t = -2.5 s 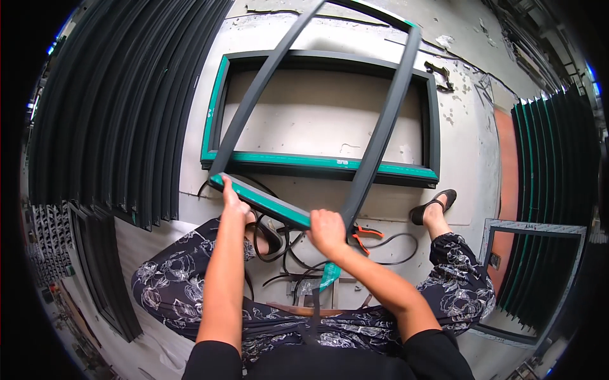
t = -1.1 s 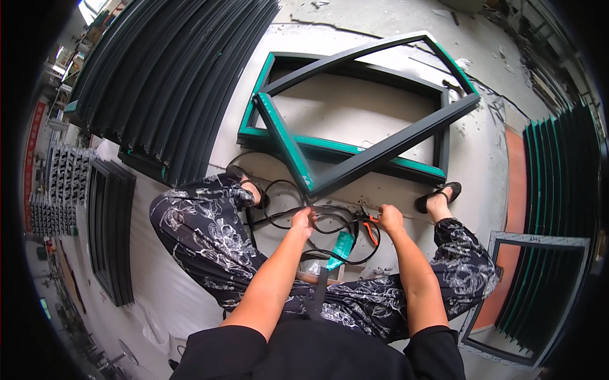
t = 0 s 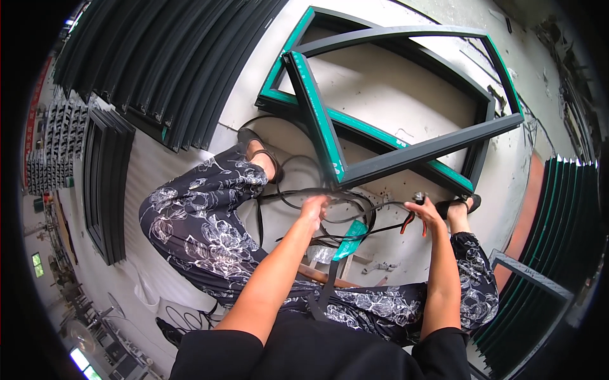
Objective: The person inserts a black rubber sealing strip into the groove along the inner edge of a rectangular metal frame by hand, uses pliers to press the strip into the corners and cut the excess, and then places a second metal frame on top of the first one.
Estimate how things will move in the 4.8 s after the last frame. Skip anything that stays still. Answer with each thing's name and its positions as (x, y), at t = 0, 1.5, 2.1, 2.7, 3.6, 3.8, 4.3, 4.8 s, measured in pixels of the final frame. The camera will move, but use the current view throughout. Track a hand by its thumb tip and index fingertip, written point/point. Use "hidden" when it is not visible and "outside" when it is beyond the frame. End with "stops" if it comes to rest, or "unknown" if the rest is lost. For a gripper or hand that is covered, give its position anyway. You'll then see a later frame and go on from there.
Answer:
orange-handled pliers: (416, 213) (352, 202) (347, 202) (349, 203) (347, 202) (347, 202) (349, 201) (408, 199)
left hand: (325, 196)/(328, 198) (337, 201)/(336, 203) (336, 200)/(336, 202) (337, 201)/(338, 200) (335, 202)/(335, 200) (335, 201)/(335, 198) (337, 201)/(337, 200) (341, 201)/(342, 201)
right hand: (408, 205)/(414, 197) (365, 213)/(359, 203) (363, 210)/(356, 201) (363, 209)/(359, 201) (360, 211)/(359, 203) (360, 211)/(359, 203) (361, 213)/(366, 207) (383, 214)/(389, 199)

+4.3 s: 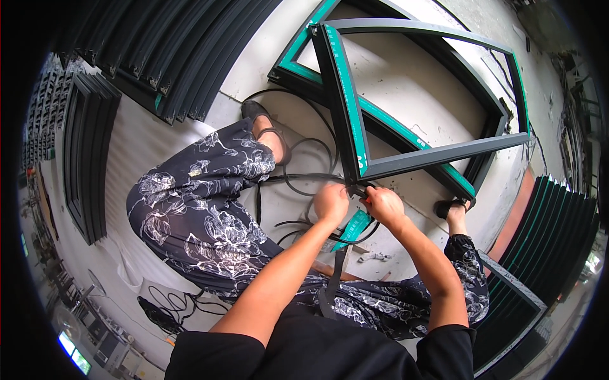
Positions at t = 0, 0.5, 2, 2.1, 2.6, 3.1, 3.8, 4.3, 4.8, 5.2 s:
dark metal frame with green tape: (452, 153) (452, 153) (452, 153) (452, 153) (447, 152) (447, 151) (446, 150) (447, 150) (438, 147) (429, 140)
black rubber sealing strip: (353, 189) (355, 195) (348, 188) (347, 189) (339, 180) (340, 180) (340, 178) (344, 176) (419, 190) (516, 168)
orange-handled pliers: (364, 196) (415, 201) stops
left hand: (343, 190)/(343, 189) (346, 190)/(346, 189) (333, 161)/(333, 162) (334, 159)/(337, 160) (323, 150)/(326, 155) (329, 162)/(331, 164) (331, 173)/(332, 176) (337, 174)/(336, 175) (318, 158)/(316, 161) (290, 132)/(289, 130)
right hand: (366, 204)/(372, 199) (387, 208)/(395, 194) (356, 196)/(356, 199) (356, 195)/(357, 199) (347, 188)/(351, 186) (349, 184)/(353, 183) (350, 177)/(354, 176) (351, 177)/(358, 175) (503, 215)/(505, 209) (525, 197)/(530, 189)

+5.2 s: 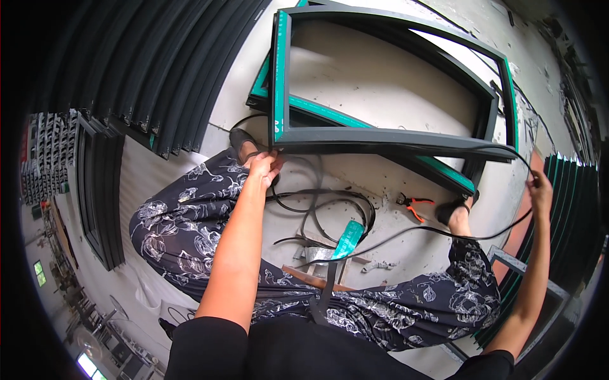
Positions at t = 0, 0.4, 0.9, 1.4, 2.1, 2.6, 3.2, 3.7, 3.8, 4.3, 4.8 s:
dark metal frame with green tape: (404, 141) (401, 140) (401, 140) (403, 141) (404, 143) (412, 142) (410, 142) (402, 142) (402, 142) (388, 154) (343, 114)
black rubber sealing strip: (509, 152) (496, 161) (490, 157) (493, 158) (487, 159) (488, 160) (486, 159) (481, 145) (480, 139) (432, 176) (369, 148)
left hand: (277, 154)/(276, 152) (280, 156)/(279, 152) (281, 161)/(280, 154) (292, 156)/(291, 154) (320, 159)/(319, 153) (335, 159)/(334, 153) (347, 152)/(346, 148) (263, 157)/(262, 153) (262, 159)/(263, 157) (267, 139)/(284, 138) (257, 72)/(274, 74)
right hand: (529, 182)/(532, 172) (525, 173)/(525, 169) (517, 168)/(517, 168) (513, 165)/(513, 164) (505, 169)/(505, 168) (503, 168)/(503, 167) (499, 166)/(500, 165) (500, 149)/(501, 149) (494, 142)/(497, 142) (450, 159)/(457, 160) (403, 146)/(409, 152)

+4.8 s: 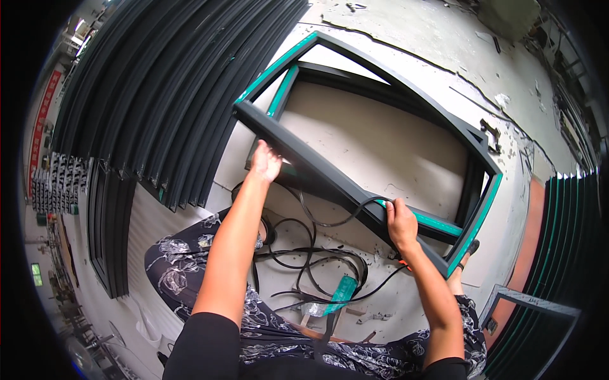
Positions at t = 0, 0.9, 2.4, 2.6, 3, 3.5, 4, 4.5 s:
dark metal frame with green tape: (335, 179) (324, 161) (328, 170) stops
black rubber sealing strip: (360, 208) (396, 284) (398, 273) (400, 276) (402, 279) (406, 284) stops
left hand: (262, 139)/(277, 142) (292, 143)/(296, 142) (301, 155)/(300, 157) (304, 159)/(302, 160) (312, 164)/(300, 161) (313, 173)/(305, 178) (319, 176)/(323, 189) (323, 176)/(327, 187)
right hand: (390, 204)/(396, 209) (420, 288)/(427, 279) (429, 280)/(431, 272) (432, 279)/(434, 272) (428, 283)/(430, 276) (424, 282)/(427, 273) (422, 289)/(430, 284) (420, 291)/(426, 285)

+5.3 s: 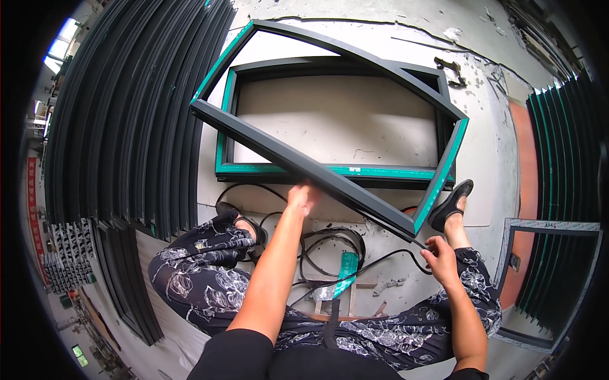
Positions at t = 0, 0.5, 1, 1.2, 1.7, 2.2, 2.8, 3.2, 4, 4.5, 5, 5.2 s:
dark metal frame with green tape: (297, 163) (298, 163) (298, 162) (300, 165) (298, 163) (297, 161) (270, 156) (294, 127) (297, 127) (290, 123) (291, 127) (294, 127)
black rubber sealing strip: (409, 253) (409, 256) (410, 254) (411, 254) (407, 252) (396, 246) (355, 253) (351, 244) (346, 250) (331, 249) (326, 249) (322, 251)
left hand: (309, 180)/(312, 179) (321, 188)/(323, 186) (336, 194)/(340, 196) (345, 201)/(347, 204) (360, 210)/(363, 212) (298, 177)/(307, 183) (291, 182)/(311, 182) (305, 165)/(319, 170) (316, 192)/(322, 197) (296, 178)/(302, 183) (302, 189)/(308, 196) (308, 195)/(314, 200)
right hand: (424, 253)/(429, 246) (424, 254)/(428, 251) (420, 253)/(424, 249) (420, 253)/(424, 249) (419, 252)/(423, 247) (418, 228)/(420, 222) (366, 235)/(372, 233) (355, 212)/(361, 214) (351, 268)/(352, 258) (337, 271)/(340, 259) (327, 270)/(332, 259) (327, 270)/(330, 266)

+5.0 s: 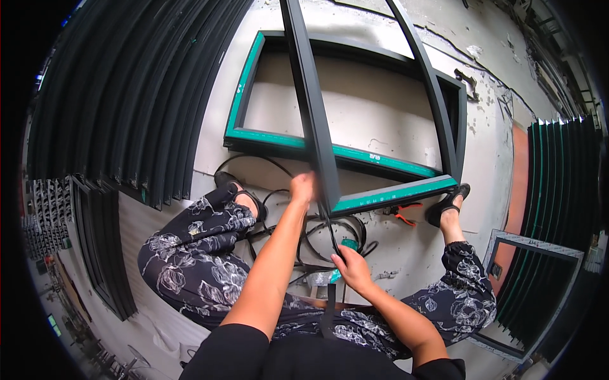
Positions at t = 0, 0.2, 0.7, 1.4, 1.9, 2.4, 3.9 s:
dark metal frame with green tape: (312, 104) (314, 105) (311, 102) (313, 103) (312, 106) (310, 107) (317, 122)
orange-handled pliers: (401, 214) (401, 214) (401, 214) (401, 214) (401, 214) (401, 214) (365, 236)
left hand: (313, 171)/(317, 178) (317, 177)/(322, 184) (316, 188)/(321, 191) (317, 198)/(321, 199) (317, 197)/(320, 202) (306, 168)/(309, 176) (318, 221)/(321, 225)
right hand: (334, 257)/(339, 247) (332, 257)/(334, 253) (331, 253)/(334, 252) (327, 254)/(329, 252) (324, 253)/(324, 255) (328, 254)/(329, 251) (369, 243)/(366, 236)

